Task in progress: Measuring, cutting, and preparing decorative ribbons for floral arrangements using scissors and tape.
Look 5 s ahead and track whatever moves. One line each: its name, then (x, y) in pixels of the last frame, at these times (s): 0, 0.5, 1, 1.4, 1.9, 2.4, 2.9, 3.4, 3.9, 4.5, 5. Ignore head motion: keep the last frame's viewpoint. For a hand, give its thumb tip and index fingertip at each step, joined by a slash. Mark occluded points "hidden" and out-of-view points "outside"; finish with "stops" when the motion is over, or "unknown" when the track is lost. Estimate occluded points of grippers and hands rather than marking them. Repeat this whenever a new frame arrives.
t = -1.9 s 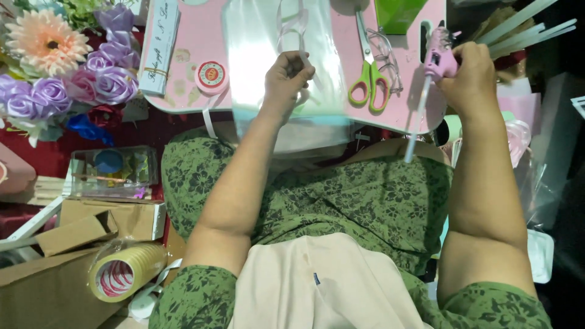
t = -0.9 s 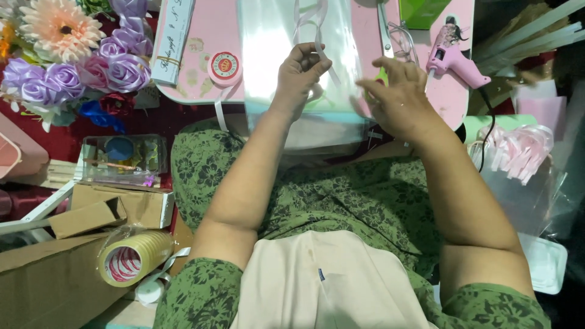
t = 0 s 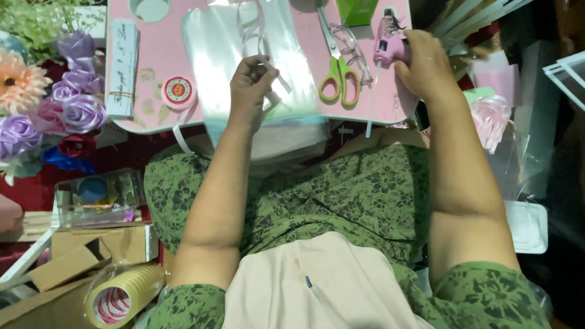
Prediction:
pink hot glue gun: (391, 46) (462, 27) (450, 33) (428, 25) (412, 29) (413, 23) (409, 33) stops
pale pink ribbon strip: (253, 33) (255, 31) (257, 33) (264, 33) (265, 34) (263, 33) (263, 35) (271, 47) (275, 41) (273, 39) (275, 45)
left hand: (275, 71)/(269, 61) (276, 72)/(267, 61) (278, 72)/(269, 62) (284, 72)/(276, 61) (288, 74)/(283, 63) (289, 73)/(282, 63) (291, 78)/(279, 65) (294, 83)/(278, 64) (277, 72)/(267, 55) (243, 81)/(239, 68) (265, 86)/(265, 65)
right hand: (398, 61)/(403, 35) (461, 45)/(447, 36) (452, 58)/(443, 53) (425, 37)/(418, 47) (425, 33)/(430, 37) (411, 39)/(425, 34) (326, 58)/(317, 55) (297, 80)/(285, 74) (294, 70)/(289, 69) (286, 59)/(286, 49) (287, 62)/(287, 44)

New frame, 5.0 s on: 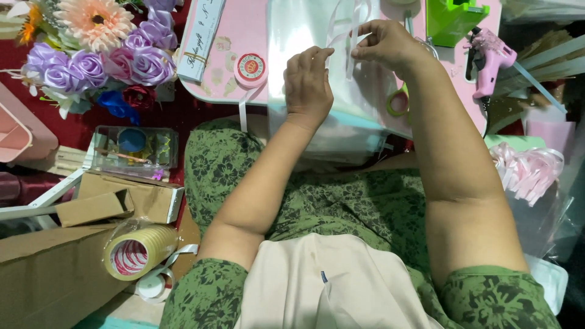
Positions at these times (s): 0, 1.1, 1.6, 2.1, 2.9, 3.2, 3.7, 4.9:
clear plastic bag: (325, 71) (325, 71) (325, 71) (325, 71) (325, 71) (325, 71) (325, 71) (326, 88)
left hand: (322, 72)/(330, 51) (321, 73)/(332, 64) (322, 73)/(333, 64) (322, 73)/(332, 64) (322, 73)/(333, 64) (322, 73)/(332, 64) (322, 72)/(330, 60) (280, 156)/(256, 135)
right hand: (352, 54)/(355, 36) (354, 66)/(352, 38) (360, 55)/(371, 32) (362, 78)/(351, 72) (359, 71)/(352, 67) (361, 64)/(355, 62) (365, 91)/(350, 80) (351, 172)/(356, 166)

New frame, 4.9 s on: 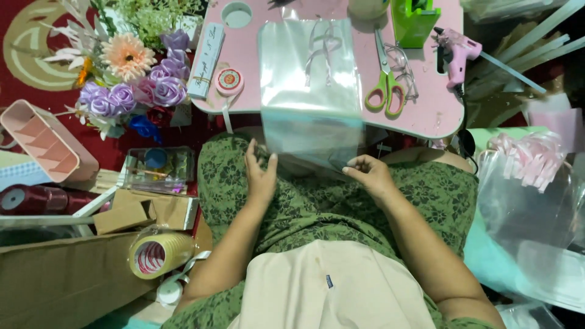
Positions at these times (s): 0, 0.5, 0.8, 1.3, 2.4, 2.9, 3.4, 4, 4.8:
pale pink ribbon strip: (322, 48) (342, 51) (369, 66) (434, 82) (328, 122) (326, 119) (410, 115) (466, 123) (536, 132)
clear plastic bag: (311, 96) (329, 92) (334, 124) (473, 182) (415, 200) (434, 189) (510, 201) (517, 218) (547, 210)
left hand: (275, 158)/(254, 142) (251, 153)/(251, 143) (297, 143)/(266, 138) (341, 130)/(340, 123) (331, 131)/(345, 113) (318, 135)/(326, 129) (366, 158)/(374, 128) (342, 162)/(346, 144) (318, 159)/(323, 144)
right hand: (343, 170)/(349, 164) (353, 156)/(361, 159) (400, 133)/(406, 132) (426, 127)/(401, 101) (514, 195)/(516, 195) (522, 187)/(524, 177) outside (557, 247)/(564, 244) outside

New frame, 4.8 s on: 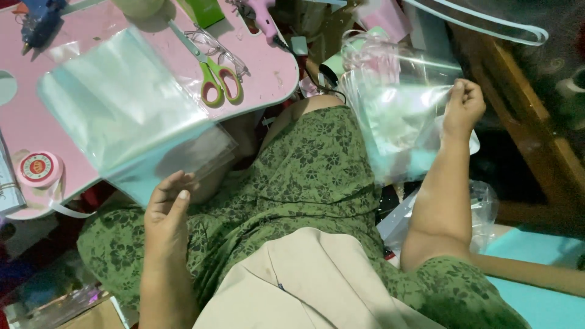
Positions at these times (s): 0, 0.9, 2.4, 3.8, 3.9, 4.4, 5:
pale pink ribbon strip: (361, 46) (341, 36) (374, 60) (379, 69) (378, 72) (327, 103) (266, 174)
clear plastic bag: (402, 105) (395, 90) (388, 117) (397, 127) (401, 128) (393, 154) (359, 187)
left hand: (185, 193)/(181, 174) (183, 193)/(180, 176) (192, 189)/(191, 174) (201, 192)/(199, 175) (206, 190)/(205, 173) (278, 179)/(286, 147) (270, 180)/(268, 101)
right hand: (461, 82)/(454, 83) (465, 47)/(465, 39) (402, 105)/(423, 84) (405, 87)/(405, 87) (411, 92)/(414, 94) (396, 113)/(379, 92) (345, 162)/(304, 139)

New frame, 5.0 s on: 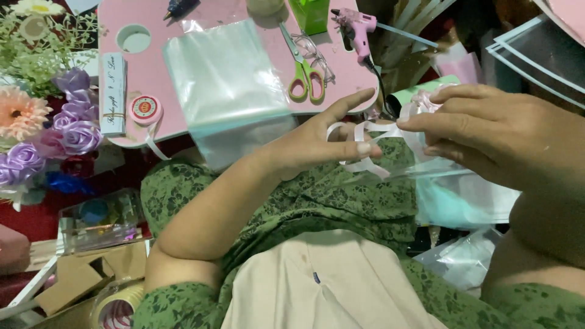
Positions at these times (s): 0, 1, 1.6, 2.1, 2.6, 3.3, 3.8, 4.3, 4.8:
pale pink ribbon strip: (358, 148) (41, 152) (116, 102) (144, 84) (471, 63) (490, 81) (465, 75) (430, 120) hidden
clear plastic bag: (443, 178) (243, 193) (257, 144) (330, 140) (471, 161) (455, 168) (449, 156) (445, 168) (445, 168)
left hand: (368, 150)/(374, 92) (193, 55)/(219, 48) unknown
right hand: (434, 155)/(409, 124) (290, 183)/(286, 179) (314, 162)/(310, 155) (411, 124)/(408, 120) (503, 167)/(497, 167) (489, 202)/(484, 203) (488, 189)/(508, 185) unknown

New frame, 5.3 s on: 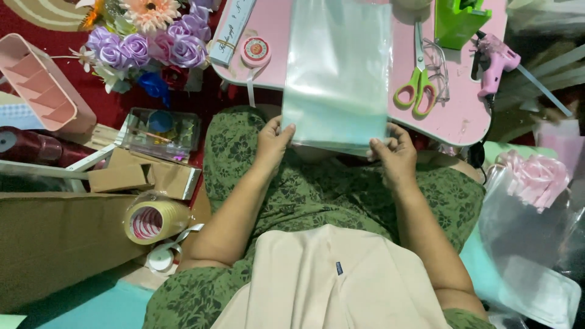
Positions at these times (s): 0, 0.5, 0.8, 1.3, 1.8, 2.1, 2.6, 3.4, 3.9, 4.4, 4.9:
pink ribbon spool: (255, 50) (255, 50) (255, 50) (257, 49) (286, 47) (373, 127) (395, 153) (392, 163) (374, 155) (361, 154) (353, 181)
left hand: (292, 125)/(290, 117) (303, 123)/(289, 109) (295, 128)/(275, 107) (274, 59)/(245, 19) (299, 57)/(278, 18) (376, 142)/(363, 92) (392, 169)/(388, 125) (385, 172)/(391, 124) (370, 143)/(373, 132) (359, 140)/(364, 130) (360, 174)/(370, 160)
right hand: (374, 139)/(388, 126) (365, 138)/(379, 126) (373, 146)/(396, 132) (388, 168)/(406, 147) (395, 169)/(409, 149) (383, 177)/(429, 144) (370, 185)/(421, 144) (383, 190)/(421, 134) (396, 175)/(382, 152) (405, 170)/(392, 175) (469, 141)/(456, 133)

